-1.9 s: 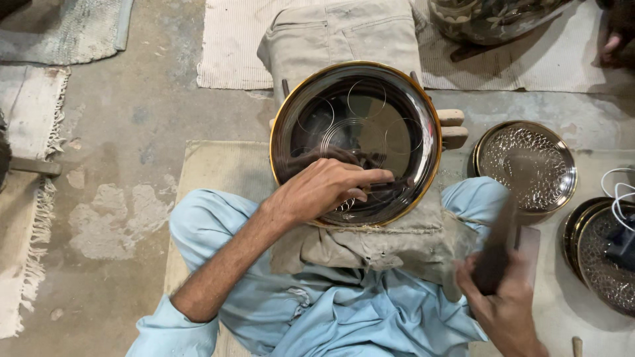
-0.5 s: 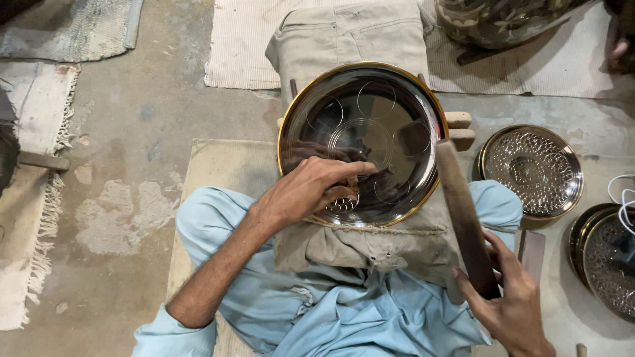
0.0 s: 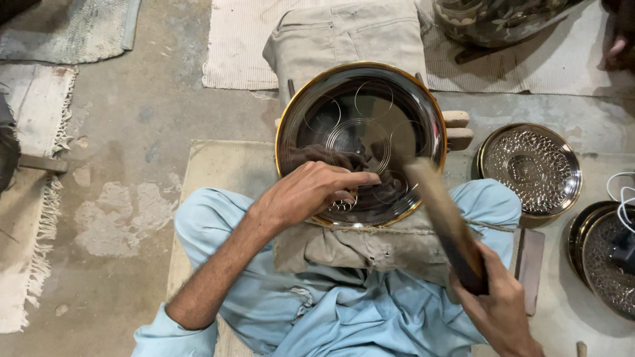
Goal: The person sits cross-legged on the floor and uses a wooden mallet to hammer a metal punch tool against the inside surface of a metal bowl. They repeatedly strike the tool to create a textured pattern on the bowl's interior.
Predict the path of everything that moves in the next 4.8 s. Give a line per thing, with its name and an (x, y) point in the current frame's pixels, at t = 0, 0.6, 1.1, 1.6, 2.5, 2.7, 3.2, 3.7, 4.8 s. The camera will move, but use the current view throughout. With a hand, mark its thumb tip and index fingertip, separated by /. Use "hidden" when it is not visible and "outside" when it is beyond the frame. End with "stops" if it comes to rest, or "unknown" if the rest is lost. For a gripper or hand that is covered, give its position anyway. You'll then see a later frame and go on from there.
wooden mallet stick: (449, 226) (478, 209) (465, 149) (454, 172) (450, 229) (488, 219) (457, 223) (487, 197) (503, 163)
metal punch tool: (375, 184) (367, 177) (343, 168) (357, 171) (370, 179) (372, 180) (349, 155) (326, 157) (334, 155)
left hand: (351, 199)/(377, 175) (344, 195)/(368, 164) (343, 187)/(347, 152) (347, 193)/(359, 158) (349, 199)/(373, 168) (353, 201)/(374, 171) (339, 181)/(344, 146) (333, 181)/(322, 144) (338, 180)/(328, 145)
right hand: (453, 276)/(473, 246) (452, 267)/(469, 231) (473, 205)/(492, 143) (471, 231)/(485, 178) (444, 281)/(464, 249) (451, 269)/(477, 243) (463, 275)/(481, 234) (476, 255)/(500, 219) (485, 225)/(520, 183)

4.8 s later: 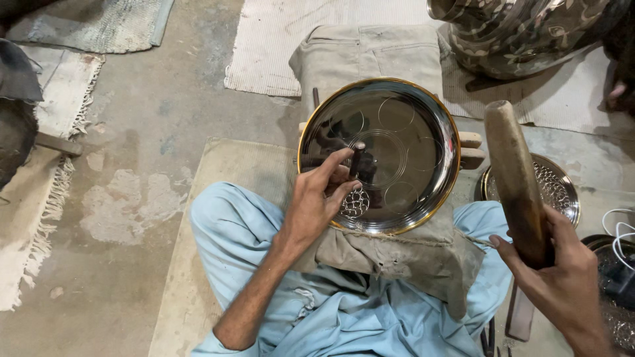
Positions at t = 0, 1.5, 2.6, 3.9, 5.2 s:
wooden mallet stick: (518, 183) (485, 178) (499, 197) (497, 206) (517, 237)
metal punch tool: (356, 161) (354, 171) (314, 162) (400, 182) (417, 204)
dark metal bowl with gold rim: (379, 157) (371, 155) (390, 150) stops
left hand: (358, 185)/(352, 150) (362, 200)/(348, 163) (329, 184)/(309, 148) (392, 205)/(403, 170) (390, 219)/(426, 193)
right hand: (496, 242)/(533, 204) (489, 240)/(503, 201) (477, 226)/(491, 214) (505, 258)/(523, 212) (503, 262)/(539, 224)

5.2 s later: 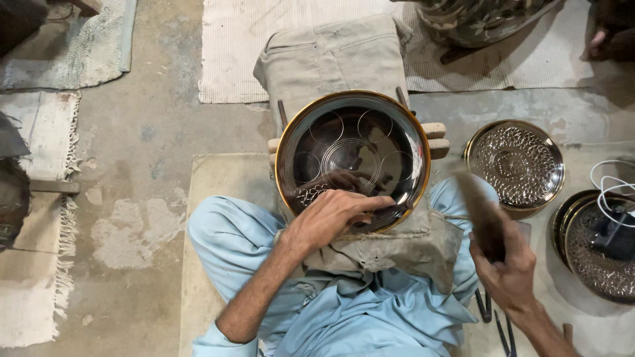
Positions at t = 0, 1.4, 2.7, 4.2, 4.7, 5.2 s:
wooden mallet stick: (483, 218) (443, 194) (461, 166) (434, 148) (455, 173) (451, 176)
metal punch tool: (387, 206) (366, 193) (335, 192) (349, 191) (353, 189) (367, 190)
left hand: (366, 222)/(393, 195) (363, 214)/(368, 182) (351, 209)/(333, 183) (354, 211)/(342, 181) (354, 210)/(347, 180) (361, 212)/(360, 180)
right hand: (474, 240)/(500, 205) (473, 229)/(461, 185) (469, 180)/(429, 152) (458, 185)/(434, 125) (473, 194)/(448, 155) (476, 213)/(471, 166)

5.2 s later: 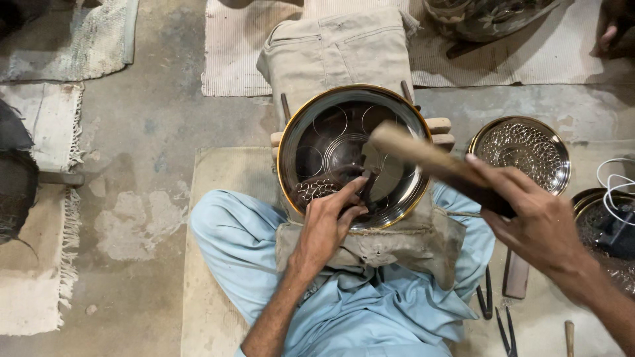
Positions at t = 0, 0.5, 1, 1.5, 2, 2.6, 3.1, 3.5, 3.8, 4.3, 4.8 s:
wooden mallet stick: (454, 174) (496, 209) (460, 223) (455, 175) (421, 148) (418, 144) (438, 156) (430, 145) (444, 167) (450, 209) (449, 230)
metal punch tool: (368, 186) (382, 201) (339, 179) (328, 189) (329, 189) (333, 185) (338, 182) (343, 180) (354, 182) (375, 200) (377, 203)
left hand: (361, 208)/(361, 176) (362, 218)/(389, 188) (344, 202)/(336, 168) (342, 205)/(321, 175) (342, 203)/(324, 178) (343, 202)/(324, 173) (346, 202)/(332, 174) (349, 203)/(338, 172) (353, 204)/(350, 169) (350, 217)/(385, 191) (347, 209)/(382, 194)
right hand: (479, 211)/(475, 164) (482, 243)/(511, 199) (482, 257)/(478, 210) (467, 192)/(438, 161) (431, 166)/(411, 124) (443, 179)/(426, 126) (449, 182)/(418, 142) (461, 183)/(448, 132) (473, 205)/(460, 151) (467, 249)/(474, 207) (453, 265)/(470, 228)

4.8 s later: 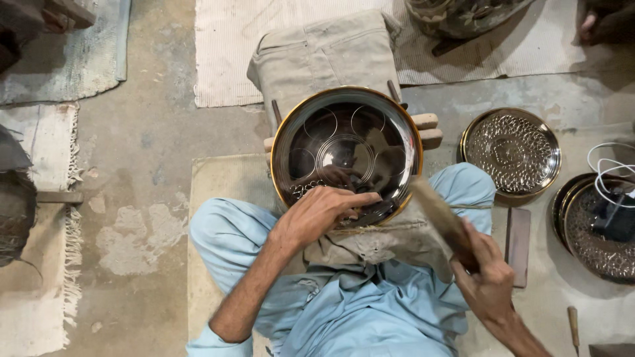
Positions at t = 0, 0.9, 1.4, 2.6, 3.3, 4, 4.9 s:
wooden mallet stick: (446, 226) (425, 159) (404, 136) (438, 176) (464, 222) (468, 181) (441, 165)
metal punch tool: (372, 203) (344, 183) (331, 189) (364, 187) (375, 199) (361, 190) (331, 188)
left hand: (343, 211)/(376, 194) (342, 206)/(336, 174) (334, 210)/(324, 181) (358, 206)/(365, 174) (356, 213)/(380, 190) (353, 206)/(363, 178) (342, 205)/(334, 177)
right hand: (453, 261)/(467, 222) (458, 206)/(442, 158) (439, 168)/(420, 125) (473, 215)/(464, 169) (456, 248)/(479, 213) (462, 217)/(481, 168) (460, 171)/(415, 147)

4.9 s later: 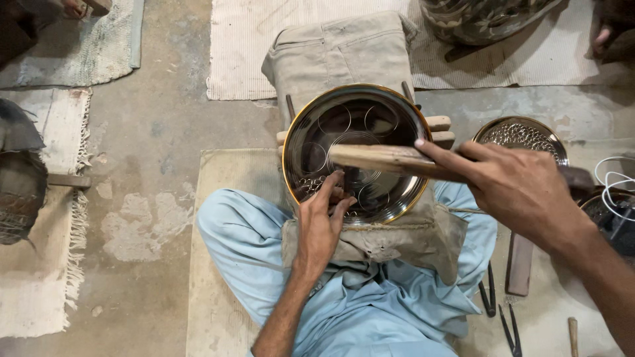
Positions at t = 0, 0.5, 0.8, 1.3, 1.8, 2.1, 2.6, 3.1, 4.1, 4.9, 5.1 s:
wooden mallet stick: (451, 167) (442, 162) (446, 157) (431, 152) (414, 148) (436, 151) (453, 165) (461, 177) (444, 175) (395, 150) (389, 145)
metal punch tool: (339, 184) (343, 185) (333, 188) (328, 190) (334, 187) (341, 184) (357, 180) (367, 182) (308, 192) stops
left hand: (350, 201)/(343, 173) (349, 201)/(341, 173) (347, 199)/(328, 175) (349, 199)/(327, 179) (350, 198)/(330, 176) (351, 198)/(335, 174) (355, 201)/(350, 173) (361, 203)/(361, 172) (324, 203)/(300, 181) (325, 203)/(303, 185) (325, 202)/(306, 184)
right hand: (469, 173)/(426, 147) (466, 176)/(431, 151) (467, 175)/(437, 135) (454, 153)/(409, 132) (431, 156)/(400, 129) (450, 146)/(407, 129) (473, 169)/(447, 146) (480, 191)/(464, 159) (463, 199)/(449, 155) (420, 166)/(388, 130) (411, 159)/(376, 123)

